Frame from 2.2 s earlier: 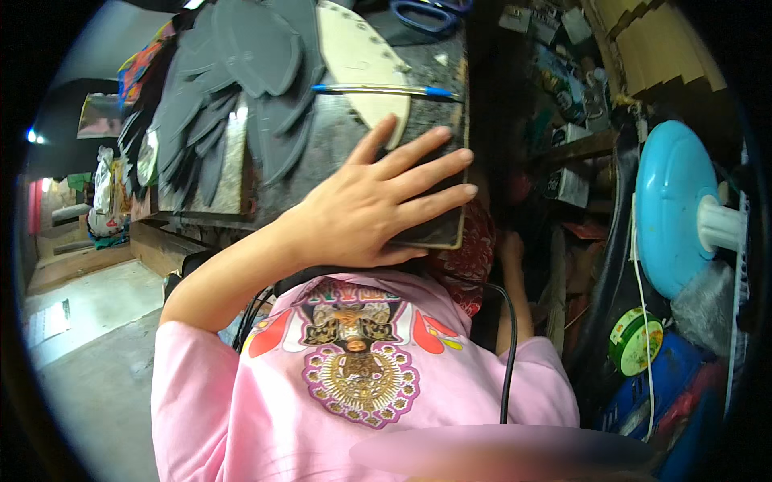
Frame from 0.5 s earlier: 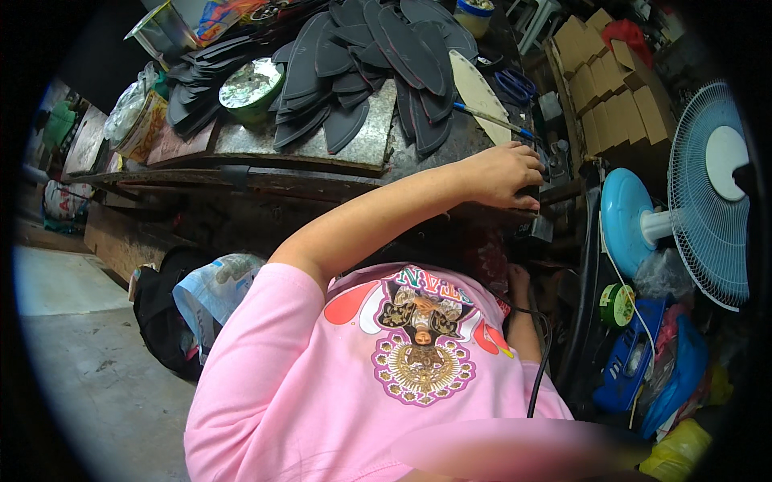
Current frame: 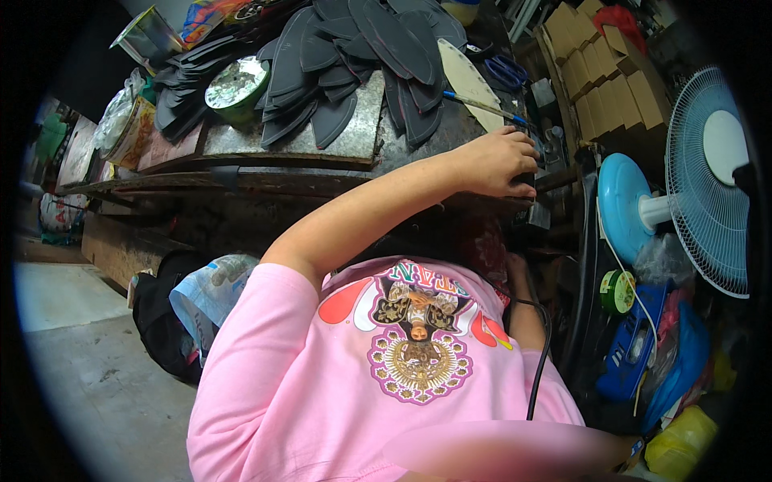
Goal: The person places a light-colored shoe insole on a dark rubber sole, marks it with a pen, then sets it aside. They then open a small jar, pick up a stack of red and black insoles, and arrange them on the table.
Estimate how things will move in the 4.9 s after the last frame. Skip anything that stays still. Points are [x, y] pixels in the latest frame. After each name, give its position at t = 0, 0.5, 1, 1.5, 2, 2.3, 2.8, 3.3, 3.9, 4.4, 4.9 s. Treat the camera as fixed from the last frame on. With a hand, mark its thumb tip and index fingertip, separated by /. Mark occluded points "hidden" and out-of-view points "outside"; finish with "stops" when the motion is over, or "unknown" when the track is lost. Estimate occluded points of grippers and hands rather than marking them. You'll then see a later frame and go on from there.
pink C2 drink bottle: hidden hidden hidden hidden hidden hidden hidden hidden hidden [573, 217] [592, 180]
left hand: [528, 196]/[534, 171] [529, 195]/[532, 172] [528, 192]/[530, 170] [527, 192]/[529, 169] [527, 191]/[528, 169] [526, 192]/[529, 168] [526, 189]/[528, 168] [525, 189]/[528, 167] [526, 189]/[527, 167] [503, 144]/[511, 123] [479, 143]/[486, 123]
right hand: [504, 254]/[500, 254] [490, 263]/[488, 261] [497, 261]/[494, 256] [492, 270]/[494, 263] [490, 270]/[492, 263] [489, 272]/[492, 265] [489, 273]/[494, 264] [499, 269]/[499, 265] [499, 279]/[502, 278] [600, 228]/[609, 221] [645, 175]/[662, 160]

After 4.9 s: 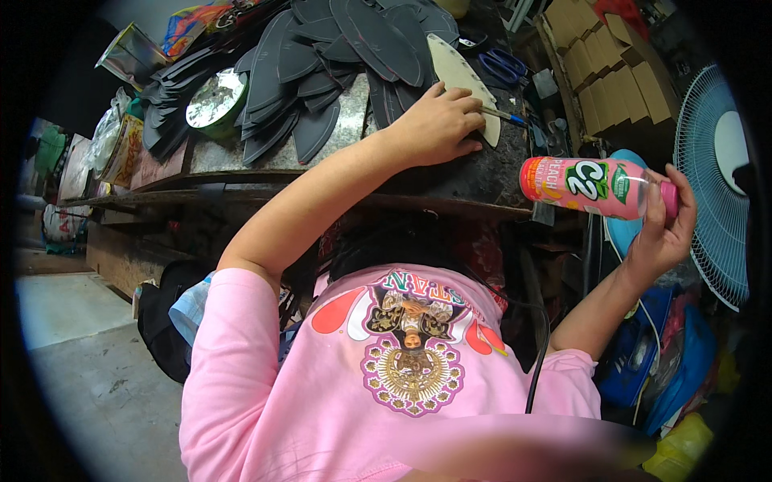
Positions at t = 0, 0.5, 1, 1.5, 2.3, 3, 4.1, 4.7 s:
pink C2 drink bottle: [596, 187] [583, 161] [604, 183] [554, 253] [637, 253] stops
cream insole template: [464, 82] [464, 82] [464, 82] [464, 82] [464, 82] [464, 82] [470, 92] [481, 88]
blue ballpoint pen: [489, 111] [489, 111] [489, 111] [489, 111] [489, 111] [489, 111] [456, 53] [481, 49]
dark gray sole piece: [388, 42] [388, 42] [388, 42] [388, 42] [388, 42] [388, 42] [404, 45] [417, 64]
right hand: [654, 184]/[672, 166] [636, 163]/[624, 120] [582, 193]/[595, 168] [532, 260]/[566, 250] [619, 248]/[659, 266] [619, 245]/[659, 261] [475, 63]/[485, 59] [484, 64]/[497, 60]

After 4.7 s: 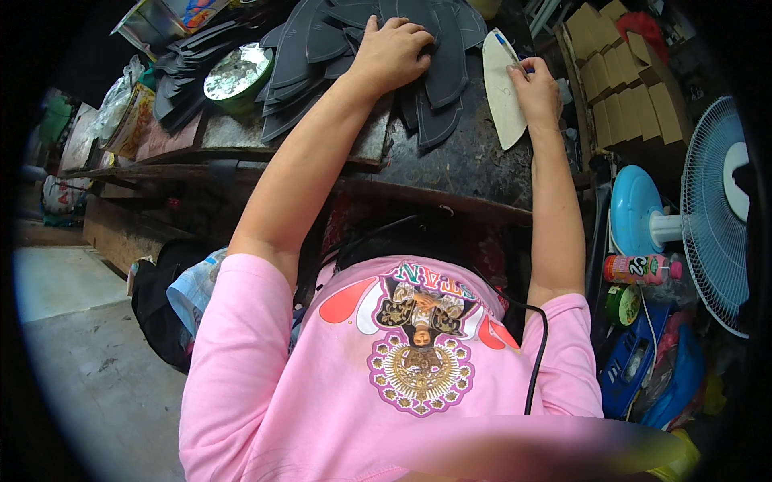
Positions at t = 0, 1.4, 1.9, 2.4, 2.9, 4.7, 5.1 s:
cream insole template: [503, 90] [514, 74] [509, 75] [506, 77] stops
blue ballpoint pen: [513, 53] [539, 48] [534, 46] [529, 46] [517, 47] stops
dark gray sole piece: [444, 60] [430, 75] hidden hidden hidden hidden hidden
left hand: [423, 59]/[428, 38] [402, 45]/[407, 31] [460, 113]/[462, 81] [428, 65]/[422, 46] [415, 65]/[416, 40] [469, 50]/[465, 34] [469, 30]/[460, 24]
right hand: [509, 68]/[521, 65] [530, 64]/[532, 53] [526, 66]/[525, 53] [522, 66]/[521, 53] [517, 66]/[512, 53] [520, 71]/[518, 63] [520, 68]/[517, 60]

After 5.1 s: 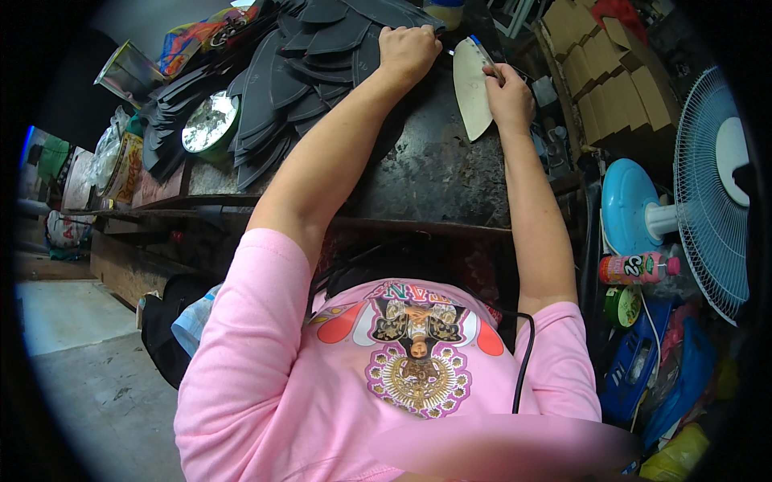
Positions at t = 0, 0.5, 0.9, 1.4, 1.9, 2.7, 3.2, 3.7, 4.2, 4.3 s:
stack of black and red insoles: [404, 18] [406, 14] [421, 15] [434, 148] [432, 169] [492, 46] [397, 39] [390, 53] stops
left hand: [434, 44]/[425, 39] [443, 26]/[439, 17] outside [439, 210]/[454, 187] [409, 157]/[461, 129] [453, 42]/[475, 18] [404, 73]/[408, 44] [412, 73]/[431, 55] [426, 84]/[434, 71] [422, 77]/[427, 69]

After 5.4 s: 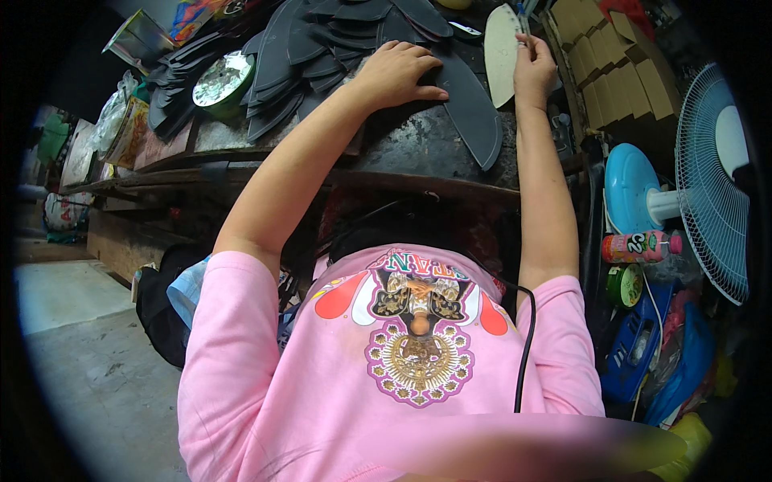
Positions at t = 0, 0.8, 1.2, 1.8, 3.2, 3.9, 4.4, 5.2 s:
cream insole template: [502, 55] [471, 114] [471, 118] [470, 111] stops
blue ballpoint pen: [526, 29] [471, 81] [466, 86] [531, 92] [501, 100] [499, 99] [499, 99] [542, 97]
left hand: [443, 100]/[439, 63] [444, 105]/[436, 63] [448, 106]/[448, 66] [444, 93]/[442, 56] [447, 108]/[444, 65] [447, 105]/[448, 64] [446, 103]/[446, 62] [449, 120]/[453, 70]
right hand: [523, 44]/[517, 34] [490, 100]/[484, 86] [488, 106]/[481, 91] [515, 111]/[514, 106] [494, 124]/[500, 121] [495, 124]/[502, 122] [497, 123]/[501, 119] [513, 90]/[508, 94]

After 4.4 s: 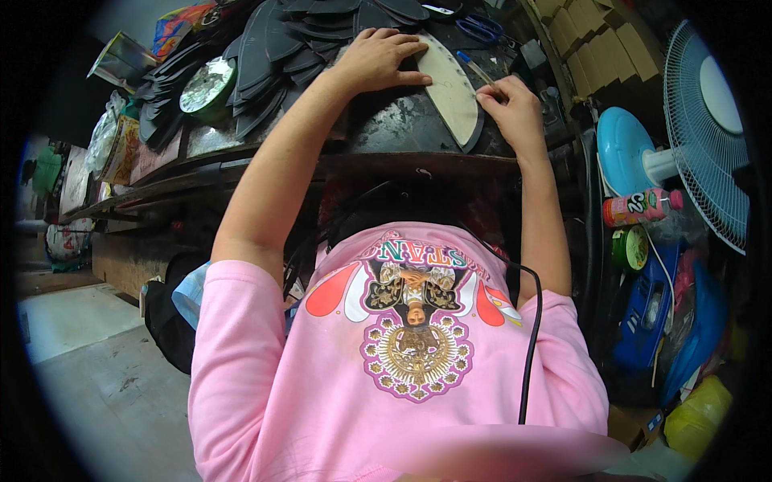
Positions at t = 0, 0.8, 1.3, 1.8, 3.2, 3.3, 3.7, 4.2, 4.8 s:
blue ballpoint pen: [479, 72] [521, 65] [494, 59] [502, 58] [473, 28] [473, 27] [475, 21] [444, 9] [416, 19]
left hand: [427, 83]/[423, 43] [432, 99]/[431, 51] stops
right hand: [480, 96]/[484, 92] [491, 61]/[487, 66] [465, 73]/[473, 74] [471, 60]/[470, 65] [449, 40]/[451, 41] [450, 35]/[452, 37] [439, 28]/[440, 30] [427, 22]/[430, 23] [409, 29]/[412, 23]

